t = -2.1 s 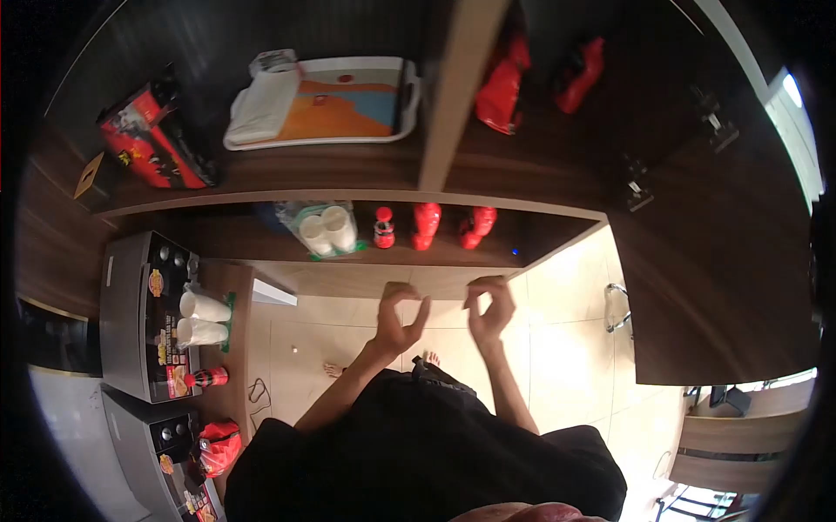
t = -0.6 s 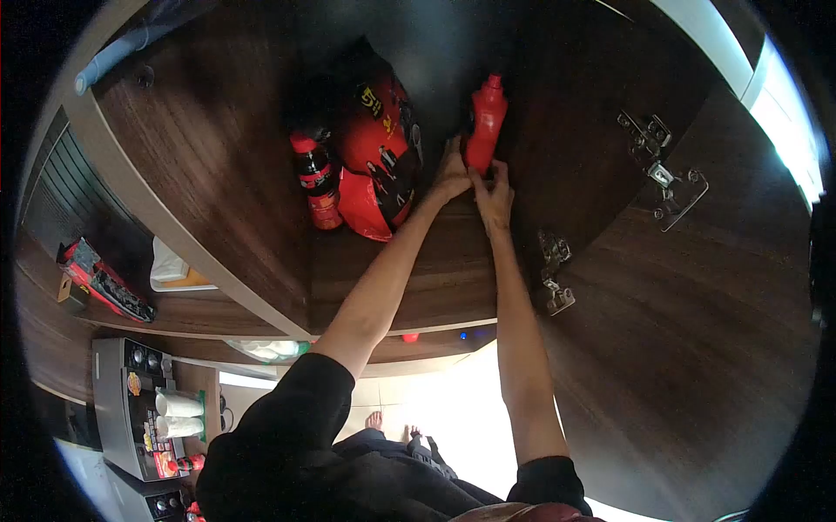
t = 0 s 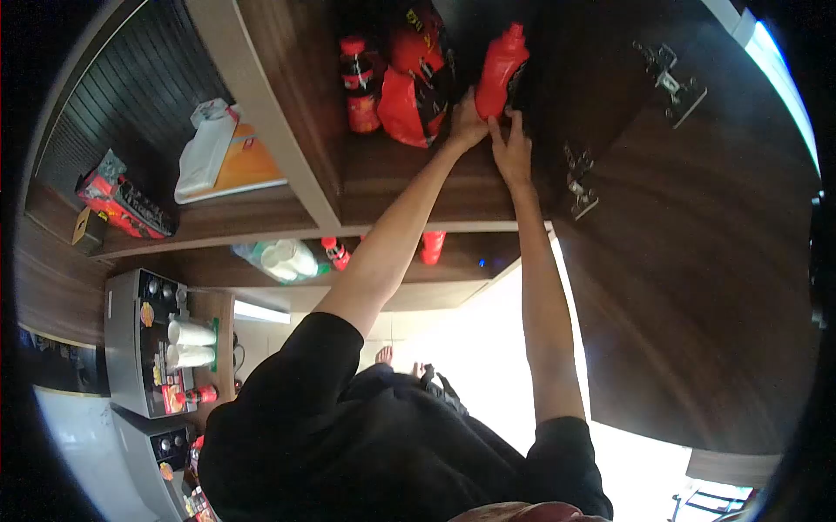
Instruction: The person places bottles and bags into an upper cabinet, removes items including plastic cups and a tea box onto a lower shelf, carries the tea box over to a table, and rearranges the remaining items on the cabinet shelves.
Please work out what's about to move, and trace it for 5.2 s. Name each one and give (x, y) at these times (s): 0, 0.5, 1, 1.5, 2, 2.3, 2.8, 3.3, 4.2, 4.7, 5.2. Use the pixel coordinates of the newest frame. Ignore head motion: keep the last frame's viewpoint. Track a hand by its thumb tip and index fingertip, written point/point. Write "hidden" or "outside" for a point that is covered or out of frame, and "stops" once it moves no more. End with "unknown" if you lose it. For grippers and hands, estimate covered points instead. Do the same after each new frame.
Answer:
red sauce squeeze bottle: (500, 73) (493, 166) (359, 354) (259, 374) (197, 295) (199, 298) stops
red and black coffee bag: (417, 81) (417, 81) (417, 81) hidden hidden hidden hidden hidden (414, 87) (435, 162) (447, 259)
left hand: (499, 116)/(482, 88) (486, 232)/(472, 181) (378, 382)/(363, 369) (273, 382)/(257, 373) (215, 338)/(202, 337) (218, 343)/(209, 340) (218, 336)/(208, 329) (332, 330)/(323, 319) (418, 174)/(387, 150) (409, 185)/(395, 158) (429, 296)/(418, 246)
right hand: (489, 120)/(506, 111) (454, 218)/(500, 168) (351, 395)/(359, 341) (251, 393)/(243, 364) (190, 306)/(196, 281) (191, 312)/(197, 288) (225, 323)/(220, 310) (428, 209)/(439, 196) (422, 127)/(444, 99) (464, 208)/(481, 182) (454, 264)/(516, 246)

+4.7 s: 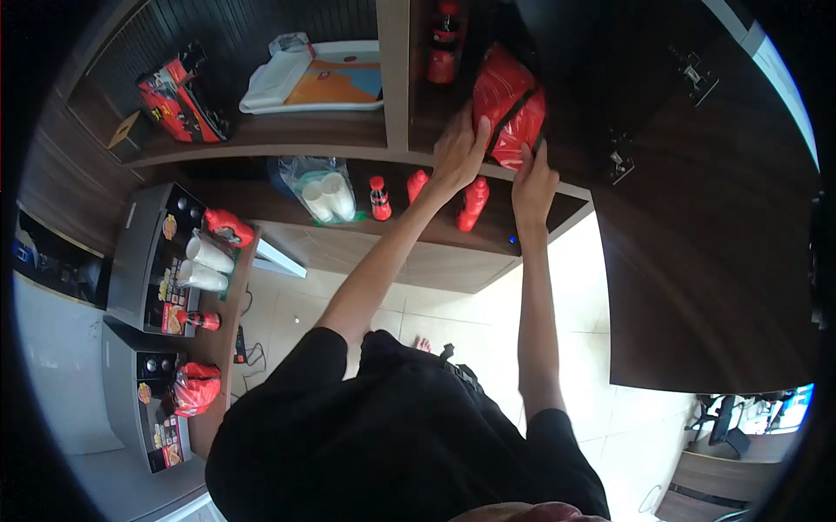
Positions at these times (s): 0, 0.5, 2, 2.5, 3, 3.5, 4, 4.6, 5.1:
red and black coffee bag: (508, 104) (523, 159) (502, 214) (500, 203) stops
dark sauce bottle with red cap: (444, 44) (444, 44) (444, 44) (444, 44) (444, 44) (444, 45) (464, 96) (463, 241) (447, 221)
left hand: (483, 120)/(470, 102) (488, 212)/(480, 175) (453, 284)/(451, 283) (458, 268)/(453, 260) (469, 127)/(445, 96) (449, 91)/(429, 61) (475, 98)/(461, 73) (438, 282)/(425, 258) (417, 280)/(409, 263)
right hand: (521, 156)/(539, 137) (516, 184)/(568, 181) (515, 225)/(521, 217) (490, 245)/(509, 234) (496, 157)/(502, 142) (434, 71)/(455, 59) (462, 87)/(482, 79) (450, 252)/(459, 242) (435, 226)/(444, 219)

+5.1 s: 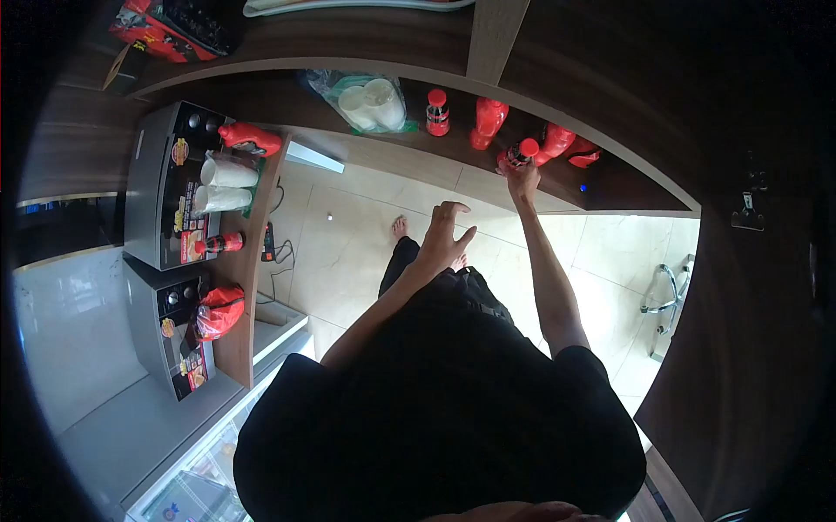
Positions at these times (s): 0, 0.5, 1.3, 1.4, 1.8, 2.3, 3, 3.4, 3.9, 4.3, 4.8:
red Cozy tea box: hidden hidden outside outside outside outside outside (657, 1) (593, 257) (574, 201) (572, 169)
left hand: (473, 231)/(466, 209) (474, 220)/(466, 200) (612, 44)/(590, 18) (606, 21)/(581, 4) outside outside outside (648, 35)/outside (528, 238)/(515, 215) (493, 261)/(484, 241) (476, 240)/(465, 224)
right hand: (502, 159)/(514, 152) (502, 159)/(524, 145) (620, 103)/(641, 79) (595, 81)/(617, 50) outside outside outside (626, 6)/(661, 16) (556, 290)/(591, 283) (551, 209)/(575, 213) (541, 187)/(573, 199)

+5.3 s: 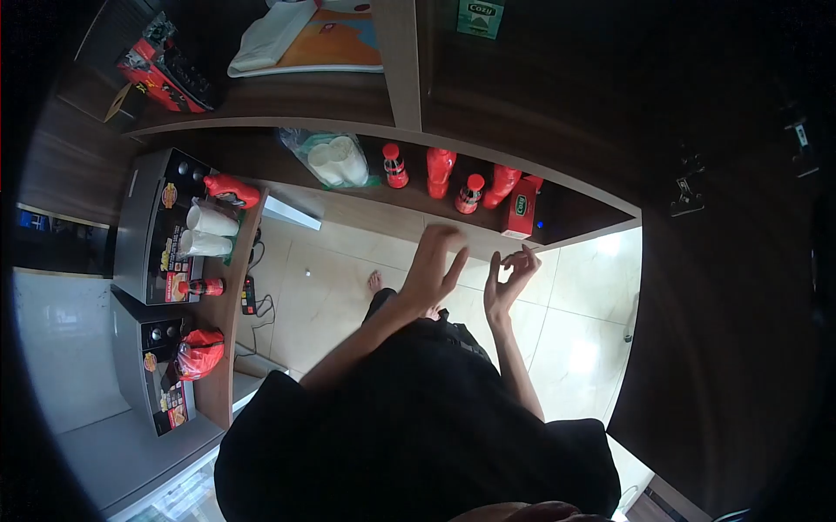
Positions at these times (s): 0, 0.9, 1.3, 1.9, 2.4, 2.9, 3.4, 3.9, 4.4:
green Cozy tea box: (479, 17) (511, 29) (504, 147) (511, 228) (454, 314) (397, 317) (331, 355) (400, 507) outside
wooden cabinet door: (718, 352) (718, 352) (718, 352) (718, 352) (718, 352) (739, 338) (499, 370) outside outside
left hand: (464, 249)/(460, 237) (525, 70)/(516, 37) (507, 175)/(485, 139) (472, 206)/(462, 147) (446, 315)/(432, 294) (400, 326)/(385, 297) (334, 365)/(329, 331) (389, 499)/(424, 478) outside
right hand: (497, 254)/(521, 247) (553, 64)/(561, 58) (533, 208)/(540, 179) (567, 328)/(579, 307) (511, 320)/(508, 301) (625, 454)/(645, 430) (378, 359)/(395, 337) (389, 510)/(425, 503) outside

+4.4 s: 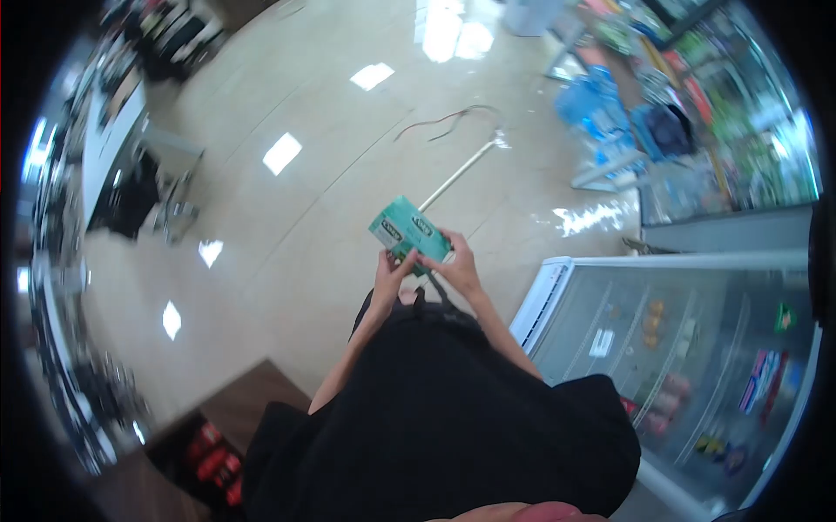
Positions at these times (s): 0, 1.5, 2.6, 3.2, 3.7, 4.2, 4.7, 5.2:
green Cozy tea box: (410, 235) (640, 87) (648, 72) hidden hidden hidden hidden hidden
left hand: (411, 253)/(401, 245) (615, 86)/(610, 86) (643, 74)/(641, 75) (610, 148)/(608, 147) (546, 219)/(553, 224) (501, 335)/(505, 329) (367, 415)/(372, 413) (342, 433)/(348, 431)
right hand: (420, 260)/(439, 232) (634, 95)/(647, 104) (647, 88)/(653, 85) (566, 146)/(570, 154) (473, 193)/(465, 201) (416, 348)/(411, 353) (303, 390)/(300, 388) (261, 459)/(263, 453)

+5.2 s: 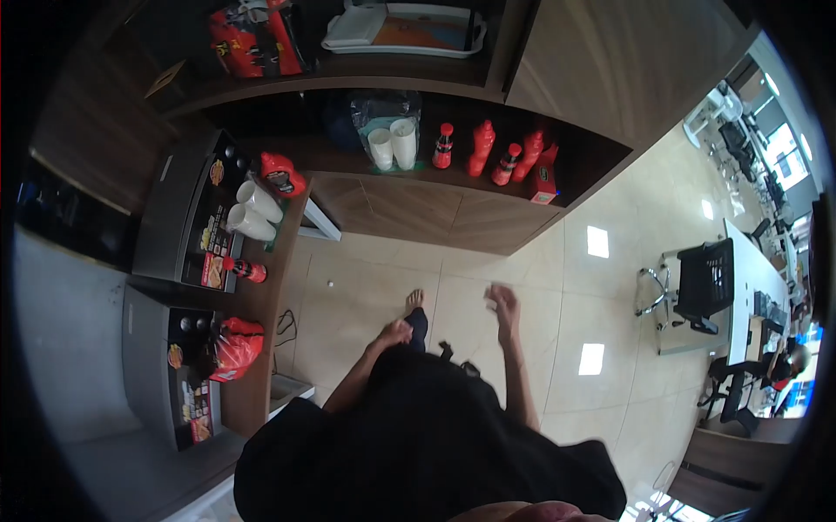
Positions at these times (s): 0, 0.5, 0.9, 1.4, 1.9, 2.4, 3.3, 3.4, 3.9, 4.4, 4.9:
dark sauce bottle with red cap: (507, 163) (507, 163) (507, 163) (507, 163) (507, 163) (507, 168) (565, 43) (552, 52) (534, 38) (520, 29) (509, 21)
wooden cabinet door: (620, 65) (605, 62) (614, 60) (692, 172) (713, 206) (708, 189) stops
left hand: (412, 327)/(408, 329) (426, 224)/(422, 223) (436, 215)/(432, 214) (469, 222)/(464, 218) (501, 193)/(489, 183) (516, 172)/(502, 162) (562, 45)/(552, 20) (546, 53)/(537, 29) (534, 70)/(518, 42) (531, 67)/(512, 43) (533, 75)/(524, 49)
right hand: (494, 289)/(492, 286) (525, 104)/(511, 104) (535, 118)/(517, 112) (614, 236)/(602, 248) (664, 271)/(650, 266) (535, 214)/(541, 208) (560, 33)/(564, 31) (550, 37)/(558, 32) (529, 51)/(539, 44) (513, 39)/(530, 29) (506, 26)/(527, 17)

